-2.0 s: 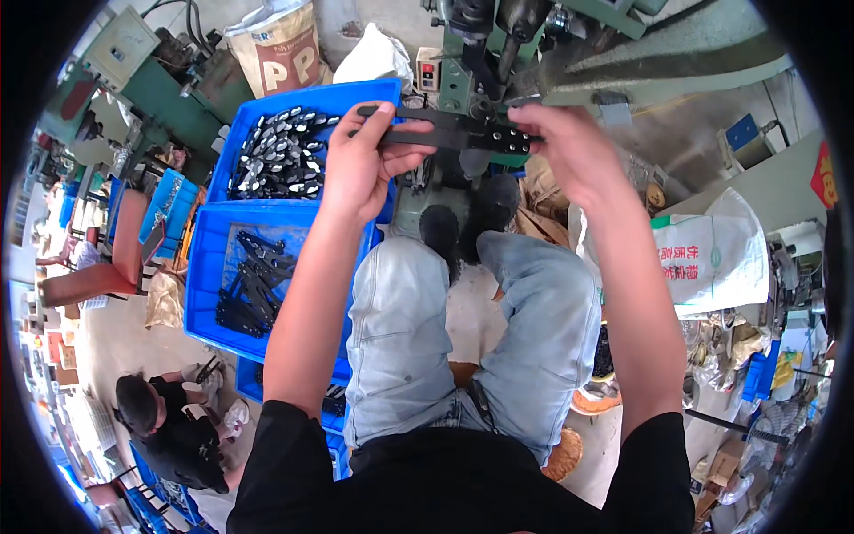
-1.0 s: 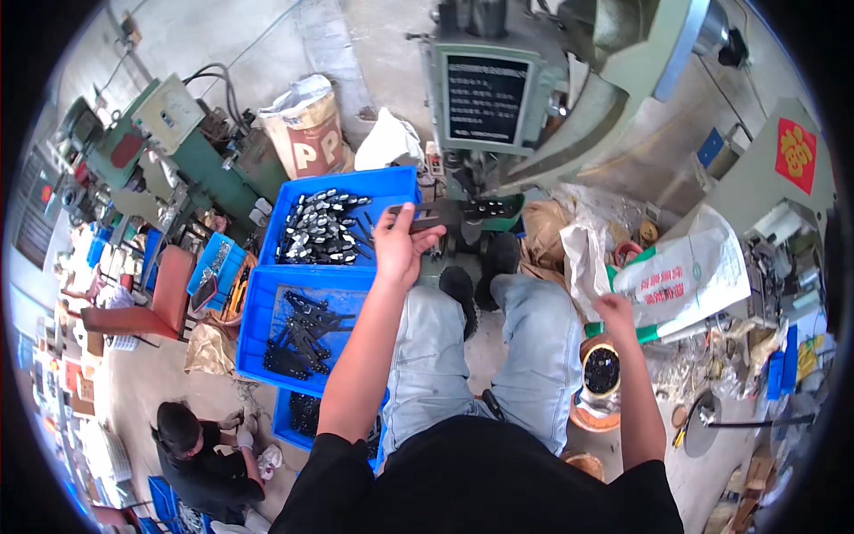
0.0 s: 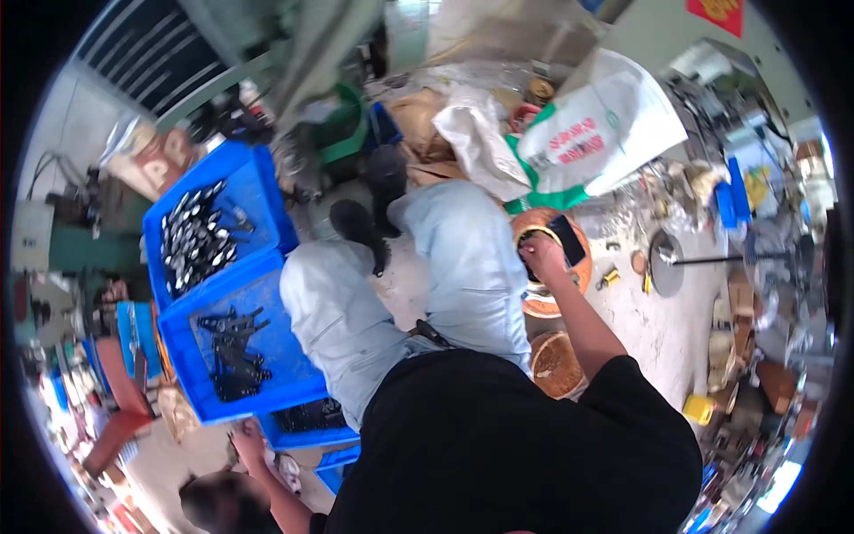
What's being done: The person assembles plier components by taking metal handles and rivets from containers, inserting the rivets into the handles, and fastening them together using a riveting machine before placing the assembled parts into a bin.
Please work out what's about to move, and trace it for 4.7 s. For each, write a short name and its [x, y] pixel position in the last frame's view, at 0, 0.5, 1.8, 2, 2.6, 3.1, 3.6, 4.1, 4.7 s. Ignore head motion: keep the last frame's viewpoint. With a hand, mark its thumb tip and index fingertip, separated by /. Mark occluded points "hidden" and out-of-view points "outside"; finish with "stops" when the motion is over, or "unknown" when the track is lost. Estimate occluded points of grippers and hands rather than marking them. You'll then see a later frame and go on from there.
black metal plier assembly: hidden [235, 356] [237, 316] [235, 321] [242, 322] [243, 323] [286, 210] [285, 165] [275, 168]
small black rivet: hidden hidden hidden hidden hidden hidden hidden [359, 124] [342, 162]
left hand: [253, 419]/[252, 420] [240, 341]/[239, 346] [248, 334]/[245, 308] [247, 338]/[245, 312] [253, 341]/[251, 315] [259, 335]/[256, 328] [286, 251]/[270, 224] [275, 200]/[271, 155] [300, 193]/[291, 163]
right hand: [526, 251]/[529, 249] [545, 232]/[542, 223] [533, 248]/[535, 247] [537, 254]/[538, 252] [535, 261]/[539, 258] [536, 249]/[537, 248] [451, 160]/[443, 160] [371, 117]/[363, 123] [354, 154]/[348, 154]

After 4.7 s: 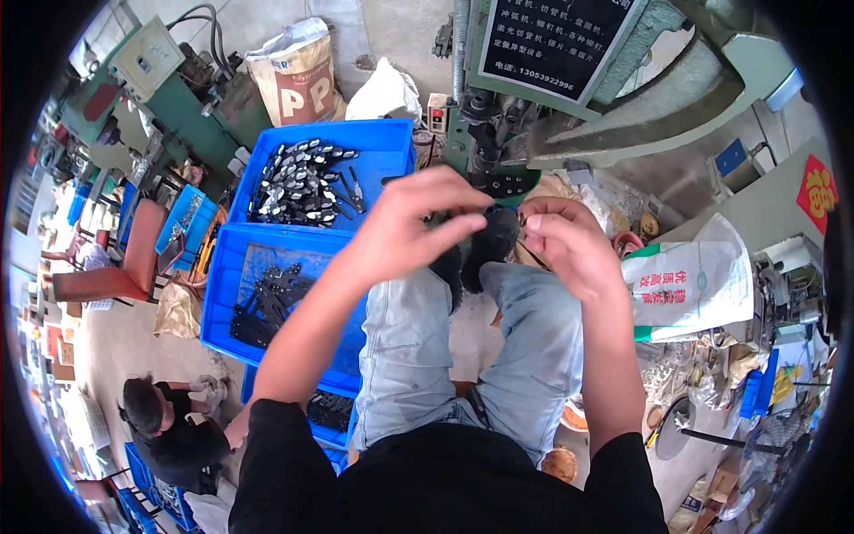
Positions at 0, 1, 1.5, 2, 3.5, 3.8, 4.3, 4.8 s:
black metal plier assembly: [470, 187] [457, 190] [454, 187] [457, 180] [437, 184] [261, 375] hidden hidden
black metal plier assembly: hidden hidden hidden hidden hidden hidden [271, 325] [259, 311]
left hand: [479, 223]/[488, 193] [407, 193]/[377, 160] [427, 174]/[407, 154] [434, 159]/[417, 139] [387, 169]/[386, 170] [230, 357]/[233, 356] [287, 317]/[273, 322] [270, 316]/[272, 322]
right hand: [538, 219]/[528, 214] [500, 167]/[504, 148] [502, 177]/[506, 162] [514, 188]/[502, 173] [613, 336]/[608, 329] [617, 368]/[614, 364] [608, 385]/[608, 382] [597, 390]/[598, 387]

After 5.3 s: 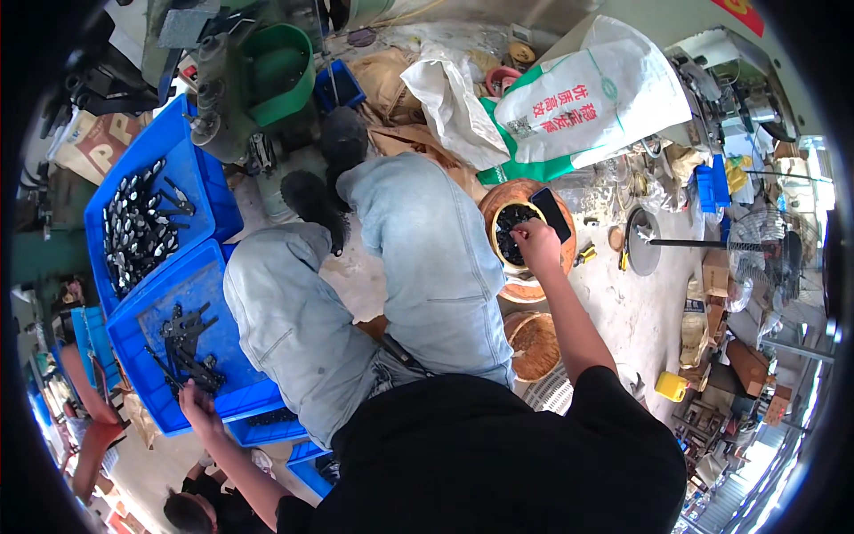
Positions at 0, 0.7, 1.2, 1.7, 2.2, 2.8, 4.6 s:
black metal plier assembly: [171, 376] [177, 350] [195, 217] [176, 143] [196, 142] [168, 198] hidden
small black rivet: hidden hidden [311, 118] [233, 82] hidden hidden hidden
left hand: [187, 381]/[190, 392] [199, 375]/[184, 371] [184, 264]/[144, 218] [179, 189]/[142, 143] [178, 193]/[152, 148] [175, 256]/[142, 234] [148, 383]/[156, 365]
right hand: [515, 234]/[518, 229] [521, 226]/[522, 226] [328, 110]/[317, 108] [243, 62]/[234, 68] [219, 88]/[226, 87] [444, 92]/[439, 89] [517, 240]/[519, 236]

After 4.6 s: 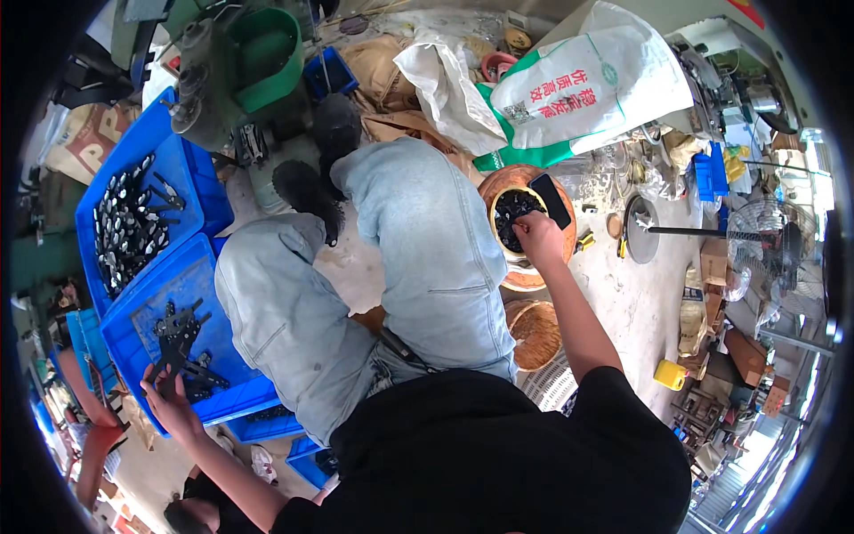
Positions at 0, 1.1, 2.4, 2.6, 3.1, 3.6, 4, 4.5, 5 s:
black metal plier assembly: [172, 355] [173, 356] [165, 109] [176, 111] [167, 118] [176, 117] [171, 120] stops
small black rivet: hidden hidden [224, 52] [229, 45] [229, 46] [215, 68] hidden hidden hidden
left hand: [143, 384]/[151, 365] [145, 394]/[150, 369] [100, 134]/[125, 131] [105, 131]/[131, 136] [88, 155]/[113, 143] [100, 137]/[122, 148] [104, 132]/[124, 146] [107, 138]/[127, 149] [100, 160]/[130, 154]
right hand: [517, 227]/[518, 223] [510, 220]/[514, 216] [239, 56]/[231, 46] [240, 49]/[234, 40] [239, 44]/[236, 34] [225, 69]/[224, 58] [220, 80]/[205, 71] [225, 80]/[206, 70] [415, 115]/[399, 103]

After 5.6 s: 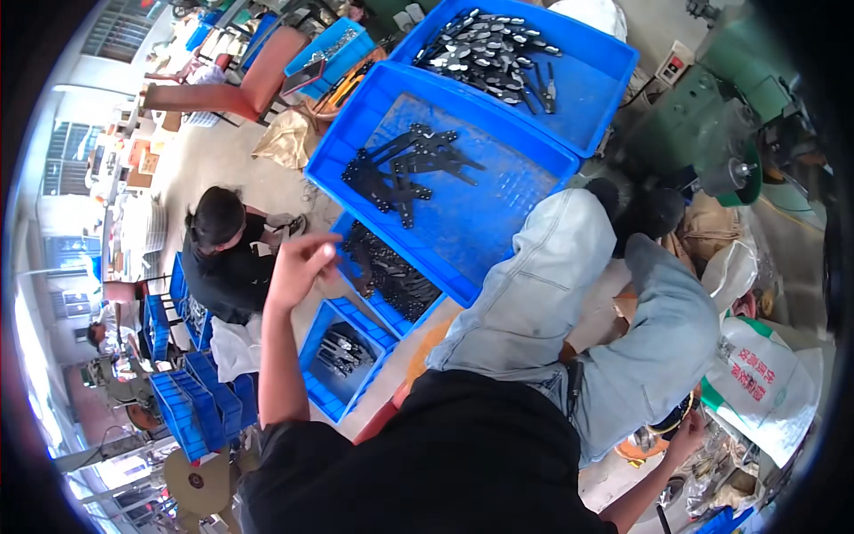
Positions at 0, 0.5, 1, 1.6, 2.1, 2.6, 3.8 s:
black metal plier assembly: hidden [387, 180] [406, 157] [441, 182] [456, 187] [485, 192] [719, 132]
small black rivet: hidden hidden hidden hidden [674, 400] [723, 397] [758, 179]
left hand: [332, 237]/[339, 238] [409, 179]/[389, 179] [375, 151]/[378, 145] [401, 178]/[426, 165] [408, 180]/[431, 171] [432, 174]/[449, 163] [719, 76]/[717, 93]
right hand: [689, 416]/[692, 410] [665, 444]/[670, 440] [666, 423]/[668, 422] [672, 404]/[673, 407] [675, 403]/[674, 408] [722, 399]/[719, 397] [765, 185]/[756, 177]

